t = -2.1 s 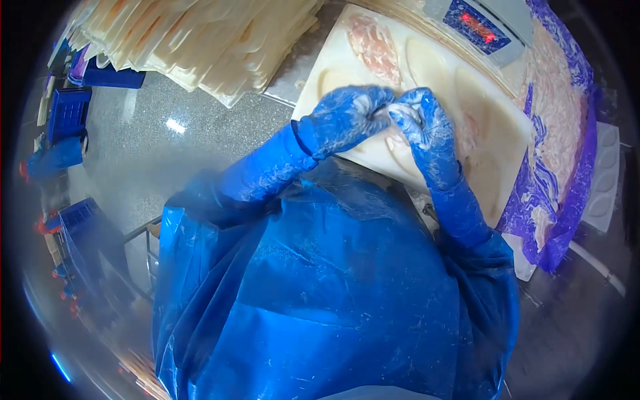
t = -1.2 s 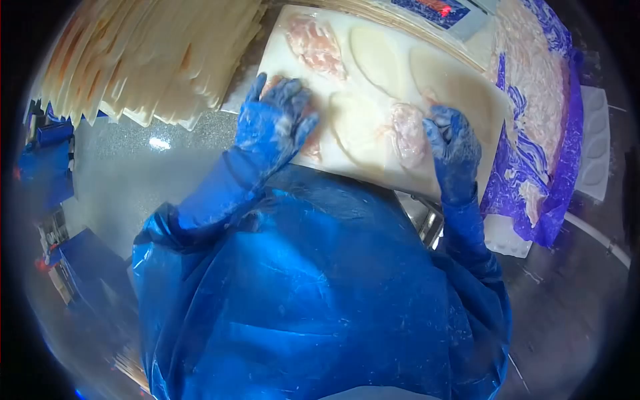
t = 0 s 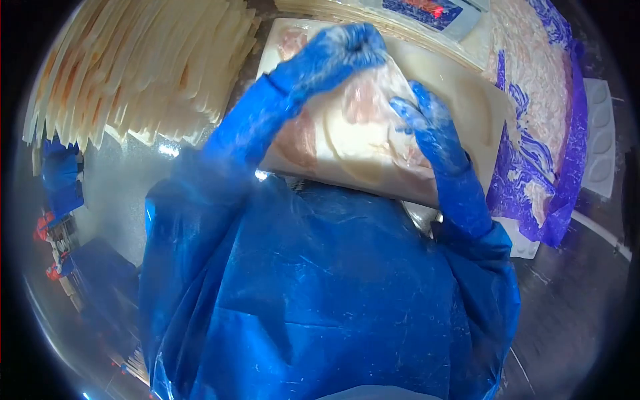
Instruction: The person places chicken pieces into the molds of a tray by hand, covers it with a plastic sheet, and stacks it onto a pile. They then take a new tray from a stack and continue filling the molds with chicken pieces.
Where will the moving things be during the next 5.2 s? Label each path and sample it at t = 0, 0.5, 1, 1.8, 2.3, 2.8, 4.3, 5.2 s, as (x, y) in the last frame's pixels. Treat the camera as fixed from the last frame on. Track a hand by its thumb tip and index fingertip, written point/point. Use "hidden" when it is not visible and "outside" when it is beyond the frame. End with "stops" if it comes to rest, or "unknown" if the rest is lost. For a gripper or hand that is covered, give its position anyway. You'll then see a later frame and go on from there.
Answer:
raw chicken piece: (368, 98) (364, 71) (384, 96) (368, 67) stops
raw chicken piece: hidden hidden (425, 113) (433, 90) (437, 102) (427, 87) stops
raw chicken piece: hidden hidden (429, 163) (429, 163) (429, 163) (444, 170) (377, 155) (358, 151)
left hand: (380, 64)/(380, 56) (369, 27)/outside (407, 74)/(411, 37) (410, 141)/(434, 120) (427, 109)/(443, 81) (433, 154)/(435, 146) (380, 178)/(392, 126) (294, 143)/(272, 107)
right hand: (401, 116)/(396, 98) (383, 109)/(377, 100) (428, 120)/(437, 117) (474, 88)/(466, 74) (464, 141)/(458, 127) (469, 170)/(467, 165) (430, 167)/(433, 141) (493, 127)/(489, 123)

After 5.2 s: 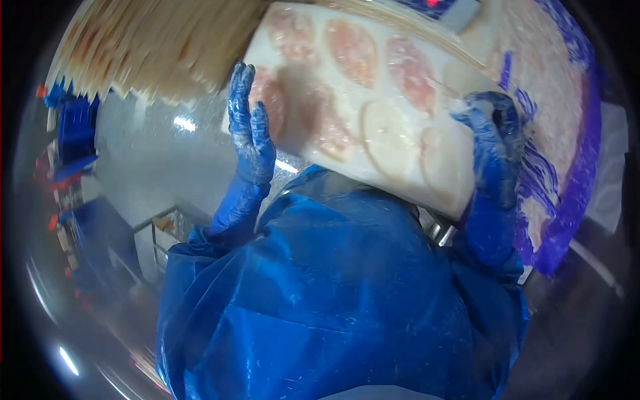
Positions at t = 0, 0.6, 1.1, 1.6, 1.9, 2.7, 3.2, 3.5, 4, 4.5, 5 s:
raw chicken piece: (325, 120) (326, 108) (333, 125) (316, 120) (334, 104) stops
raw chicken piece: hidden hidden hidden hidden hidden hidden hidden hidden (527, 131) (481, 111) (483, 111)
left hand: (264, 104)/(250, 72) (326, 159)/(338, 124) (329, 137)/(341, 101) (297, 130)/(289, 90) (296, 36)/(277, 7) (384, 116)/(389, 77) (379, 114)/(390, 77) (381, 116)/(395, 76) (378, 109)/(385, 78) (422, 77)/(430, 59) (448, 112)/(471, 109)
right hand: (472, 108)/(467, 103) (348, 179)/(342, 146) (342, 166)/(342, 124) (301, 138)/(304, 92) (377, 71)/(377, 62) (510, 108)/(512, 104) (514, 120)/(519, 111) (514, 124)/(520, 114) (530, 114)/(529, 107) (491, 82)/(483, 70) (497, 115)/(493, 101)

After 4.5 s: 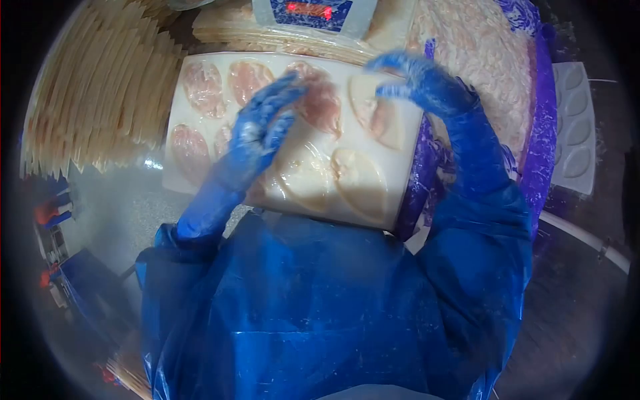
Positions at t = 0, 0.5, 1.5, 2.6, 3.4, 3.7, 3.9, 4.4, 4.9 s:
left hand: (292, 110)/(301, 85) (351, 126)/(376, 116) (380, 129)/(403, 101) (392, 123)/(405, 88) (374, 142)/(394, 117) (369, 146)/(389, 115) (378, 149)/(396, 111) (389, 160)/(401, 119) (391, 157)/(404, 118)
right hand: (385, 82)/(376, 72) (404, 115)/(394, 102) (385, 152)/(387, 122) (471, 118)/(469, 109) (388, 163)/(387, 134) (390, 165)/(394, 131) (379, 169)/(385, 133) (436, 26)/(440, 23) (430, 23)/(435, 22)

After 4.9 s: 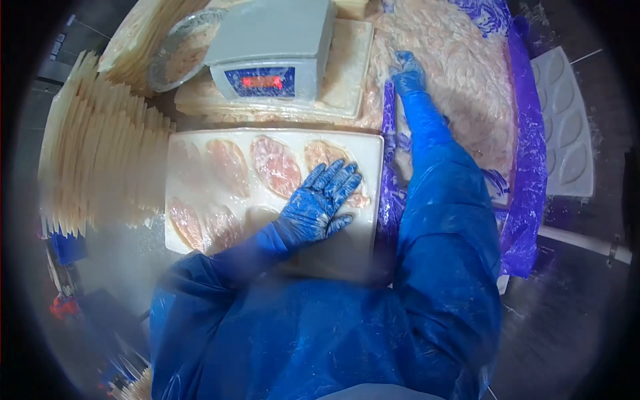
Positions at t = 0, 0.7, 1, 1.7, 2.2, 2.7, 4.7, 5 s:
raw chicken piece: (398, 62) (387, 201) (325, 233) (323, 244) (328, 245) stops
raw chicken piece: hidden hidden hidden hidden hidden (469, 172) (268, 256) (269, 256)
left hand: (351, 216)/(358, 176) (292, 195)/(293, 164) (300, 226)/(314, 218) (320, 259)/(327, 223) (367, 216)/(378, 177) (364, 210)/(375, 176) (263, 223)/(274, 194) (285, 258)/(273, 222)
right hand: (390, 59)/(395, 56) (390, 199)/(386, 196) (339, 208)/(349, 196) (322, 273)/(328, 244) (451, 168)/(453, 160) (469, 176)/(470, 164) (347, 260)/(348, 239) (308, 248)/(310, 225)

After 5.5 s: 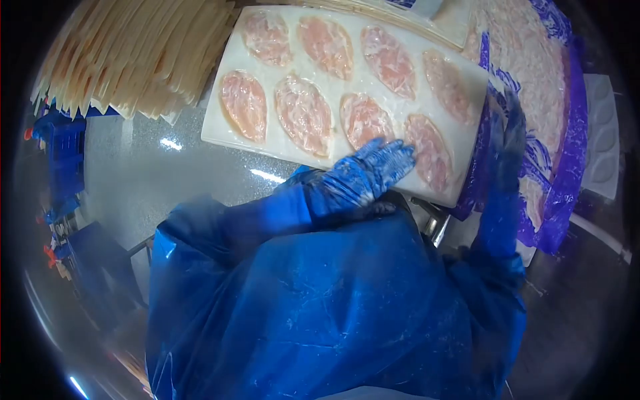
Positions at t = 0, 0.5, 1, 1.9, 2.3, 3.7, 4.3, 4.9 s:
white plastic mold tray: (348, 92) (345, 94) (359, 92) outside outside hidden hidden hidden
handful of raw chicken pieces: hidden hidden hidden hidden hidden hidden (547, 111) (575, 91)
left hand: (392, 205)/(414, 156) (325, 148)/(307, 95) (281, 103)/(261, 62) outside outside (483, 62)/(486, 63) (522, 117)/(532, 89) (534, 103)/(541, 61)
right hand: (493, 109)/(503, 90) (492, 79)/(489, 68) (517, 85)/(509, 75) (524, 31)/(511, 19) (530, 44)/(518, 33) (542, 120)/(540, 117) (542, 114)/(541, 112) (549, 92)/(544, 83)

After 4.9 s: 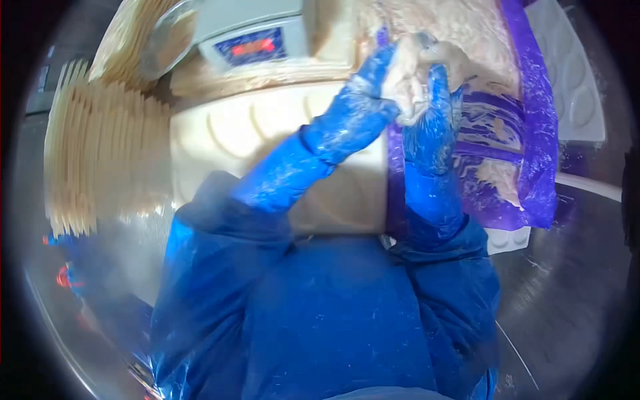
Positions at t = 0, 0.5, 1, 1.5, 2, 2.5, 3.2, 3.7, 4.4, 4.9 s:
handful of raw chicken pieces: (415, 75) (309, 134) (331, 126) stops
raw chicken piece: hidden hidden (177, 148) (192, 144) (199, 149) (191, 143) stops
raw chicken piece: hidden hidden hidden hidden hidden (225, 179) (215, 185) (181, 207) (153, 226) (154, 217)
small raw chicken strip: hidden hidden hidden hidden hidden hidden hidden hidden (225, 196) (245, 196)
left hand: (404, 107)/(401, 45) (219, 178)/(218, 141) (166, 182)/(183, 161) (180, 142)/(186, 131) (194, 143)/(175, 122) (253, 152)/(246, 127) (244, 182)/(240, 160) (200, 183)/(201, 166) (193, 204)/(186, 186) (238, 199)/(235, 182)
right hand: (434, 75)/(430, 63) (282, 144)/(277, 125) (175, 123)/(176, 112) (203, 175)/(189, 162) (224, 185)/(213, 163) (276, 150)/(277, 137) (282, 163)/(281, 149) (255, 181)/(254, 162) (219, 238)/(209, 228) (259, 194)/(253, 188)

